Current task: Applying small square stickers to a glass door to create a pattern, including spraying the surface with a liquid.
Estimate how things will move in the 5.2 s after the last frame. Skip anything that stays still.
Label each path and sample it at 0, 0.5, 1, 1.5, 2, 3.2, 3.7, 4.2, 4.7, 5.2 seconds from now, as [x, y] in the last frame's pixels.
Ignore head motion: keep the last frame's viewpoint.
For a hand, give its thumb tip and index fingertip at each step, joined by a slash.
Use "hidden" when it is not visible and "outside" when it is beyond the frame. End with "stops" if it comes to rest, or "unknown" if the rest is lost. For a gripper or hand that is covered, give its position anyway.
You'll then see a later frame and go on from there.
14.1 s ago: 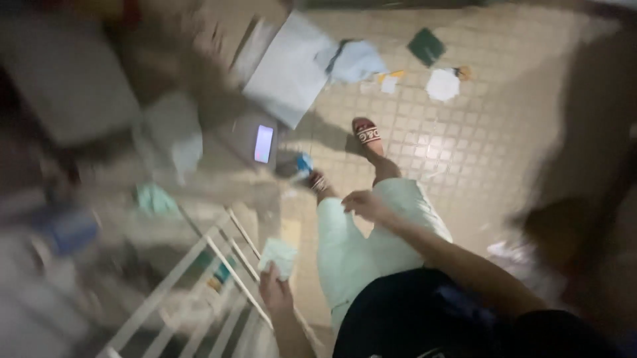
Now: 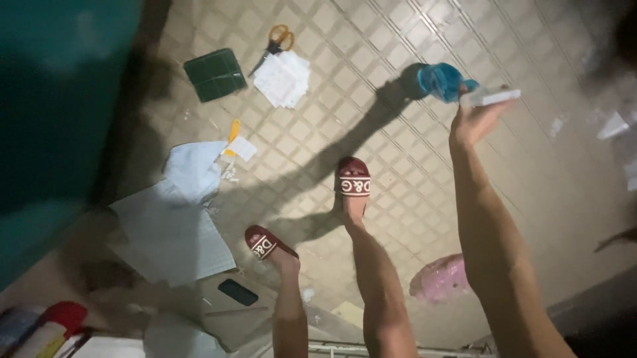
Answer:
blue spray bottle: [450, 85] outside stops
right hand: [464, 90]/[511, 87] [560, 72]/[595, 55] outside unknown

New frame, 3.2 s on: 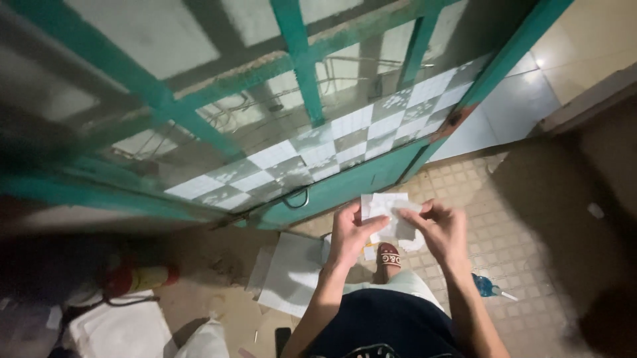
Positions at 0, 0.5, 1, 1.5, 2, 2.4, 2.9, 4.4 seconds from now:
white grid-pattern square sticker: hidden [445, 180] [489, 38] [494, 27] [489, 26] [492, 31] stops
frosted floral square sticker: hidden [353, 202] [385, 231] [384, 226] [387, 229] [388, 229] [384, 229] [433, 91]
white grid-pattern square sticker: [389, 217] hidden hidden hidden hidden hidden hidden [336, 196]
left hand: [395, 218]/[383, 215] [356, 202]/[348, 193] [385, 230]/[383, 226] [383, 226]/[378, 227] [385, 227]/[381, 225] [385, 227]/[382, 223] [381, 228]/[370, 219] [336, 194]/[328, 189]
right hand: [392, 214]/[409, 218] [452, 175]/[453, 183] [494, 32]/[527, 20] [501, 22]/[520, 29] [448, 70]/[470, 39] [447, 72]/[476, 41] [450, 82]/[467, 54] [447, 94]/[446, 100]

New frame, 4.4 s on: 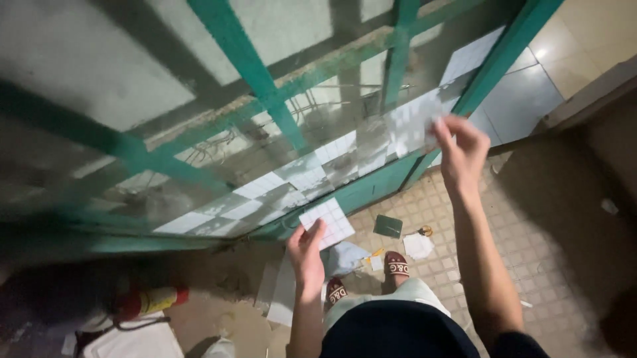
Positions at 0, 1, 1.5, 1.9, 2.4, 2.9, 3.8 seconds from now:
frosted floral square sticker: [416, 115] [412, 78] [411, 78] [411, 78] [412, 77] [415, 77] [421, 79]
white grid-pattern square sticker: [327, 223] [346, 241] [348, 245] stops
left hand: [327, 221]/[319, 215] [344, 239]/[342, 241] [346, 242]/[346, 239] [347, 243]/[347, 239] [349, 243]/[346, 239] [345, 244]/[327, 243] [350, 240]/[346, 236]
right hand: [429, 118]/[429, 124] [383, 128]/[396, 102] [390, 130]/[404, 107] [389, 127]/[400, 97] [386, 129]/[397, 103] [387, 126]/[395, 101] [391, 121]/[396, 100]

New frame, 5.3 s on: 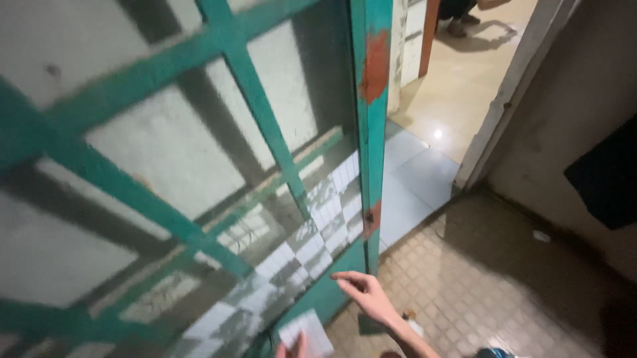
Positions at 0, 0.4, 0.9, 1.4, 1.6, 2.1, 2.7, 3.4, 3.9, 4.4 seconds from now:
white grid-pattern square sticker: hidden [308, 285] [293, 234] [292, 228] [290, 228] [294, 220] stops
right hand: [341, 281]/[336, 274] [323, 290]/[328, 287] [311, 233]/[316, 231] [307, 226]/[310, 223] [304, 224]/[307, 224] [306, 213]/[315, 215] [292, 256]/[291, 237] [292, 251]/[287, 238] [294, 253]/[288, 239] [303, 250]/[299, 238]

